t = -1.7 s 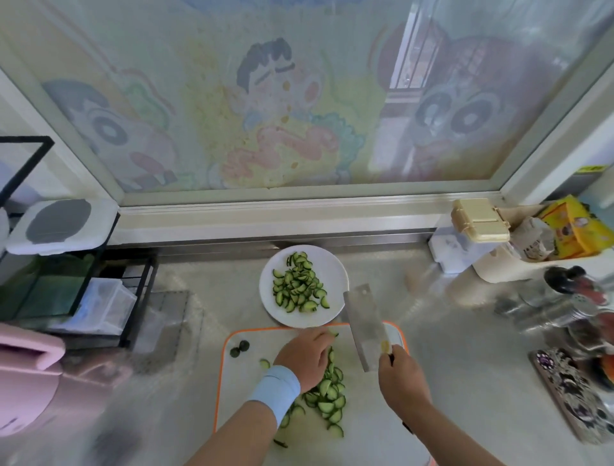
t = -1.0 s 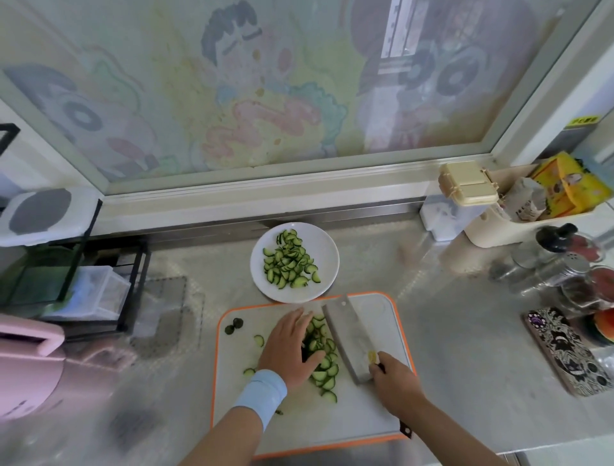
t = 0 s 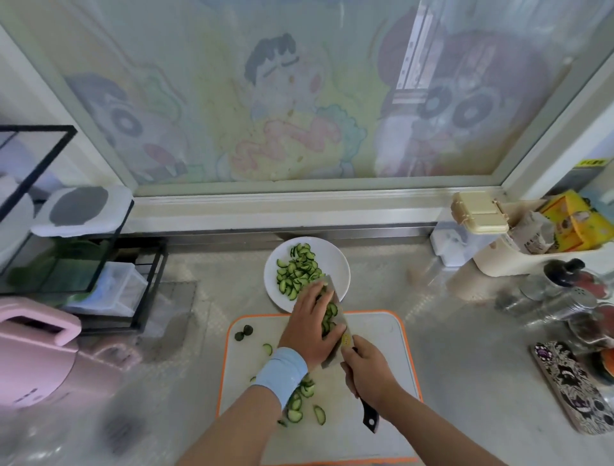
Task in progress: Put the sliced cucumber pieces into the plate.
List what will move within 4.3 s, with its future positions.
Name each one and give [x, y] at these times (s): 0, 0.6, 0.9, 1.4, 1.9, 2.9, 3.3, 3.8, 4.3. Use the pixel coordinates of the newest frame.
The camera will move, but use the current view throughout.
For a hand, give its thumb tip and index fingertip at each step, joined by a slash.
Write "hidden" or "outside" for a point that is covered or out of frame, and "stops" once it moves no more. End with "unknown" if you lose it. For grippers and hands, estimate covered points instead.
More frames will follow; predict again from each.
cleaver with black handle: [337, 327] [332, 254] [328, 249] [327, 243] [328, 258] [354, 373] [339, 392] [313, 385] [312, 371]
bunch of cucumber slices: [329, 315] [317, 229] [311, 219] [285, 201] [285, 201] hidden hidden hidden hidden
bunch of cucumber slices: [299, 397] [299, 397] [299, 397] [299, 397] [299, 397] [304, 383] [303, 380] [298, 374] [303, 362]
left hand: [342, 321]/[331, 287] [313, 258]/[311, 247] [322, 261]/[326, 245] [313, 273]/[324, 266] [303, 255]/[312, 237] [302, 366]/[309, 344] [319, 425]/[306, 365] [303, 385]/[285, 344] [316, 363]/[309, 329]
right hand: [346, 347]/[347, 362] [341, 267]/[341, 276] [339, 263]/[340, 273] [341, 257]/[341, 265] [352, 270]/[356, 280] [370, 401]/[374, 415] [342, 425]/[346, 436] [318, 414]/[324, 424] [315, 400]/[317, 412]

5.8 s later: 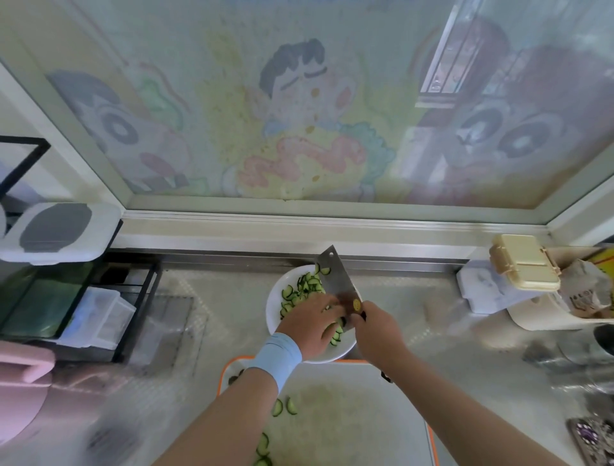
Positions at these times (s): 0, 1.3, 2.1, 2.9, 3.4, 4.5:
cleaver with black handle: [342, 285] [341, 353] [311, 444] [286, 450] [343, 312] [346, 304]
small bunch of cucumber slices: [267, 437] [267, 437] [274, 442] [293, 403] [329, 303] hidden
left hand: [335, 322]/[344, 313] [272, 368]/[282, 367] outside/[266, 429] [297, 426]/[286, 383] [334, 291]/[338, 271] [305, 303]/[318, 285]
right hand: [357, 313]/[358, 322] [365, 381]/[370, 400] outside outside [348, 335]/[348, 344] [370, 326]/[375, 338]

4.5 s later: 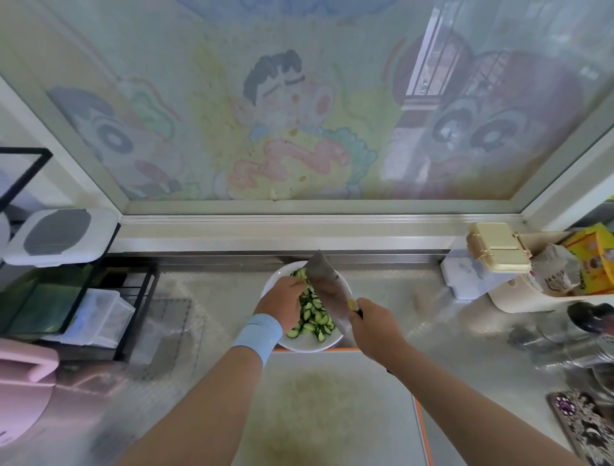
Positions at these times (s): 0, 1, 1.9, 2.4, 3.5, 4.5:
cleaver with black handle: [333, 293] [372, 350] [373, 413] [334, 414] [272, 427] outside
dark cucumber end pieces: hidden hidden [270, 447] hidden [244, 450] hidden
left hand: [295, 294]/[307, 278] [254, 361]/[258, 341] [273, 425]/[269, 386] [286, 448]/[281, 400] [258, 438]/[246, 399] outside
right hand: [357, 312]/[360, 323] [388, 383]/[388, 394] [376, 449]/[377, 455] [341, 450]/[343, 457] outside outside

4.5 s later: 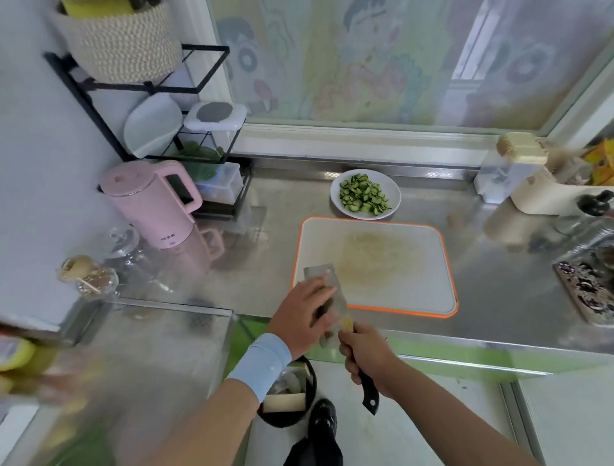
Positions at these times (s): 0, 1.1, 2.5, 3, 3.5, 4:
cleaver with black handle: [333, 306] [295, 391] [280, 376] [344, 279] [377, 254] [374, 257]
left hand: [333, 308]/[334, 286] [246, 423]/[295, 402] [261, 349]/[269, 341] [318, 264]/[327, 265] [342, 259]/[353, 254] [346, 262]/[349, 259]
right hand: [342, 337]/[342, 341] [309, 424]/[301, 426] [298, 375]/[306, 394] [371, 285]/[365, 292] [401, 268]/[390, 261] [406, 269]/[389, 254]

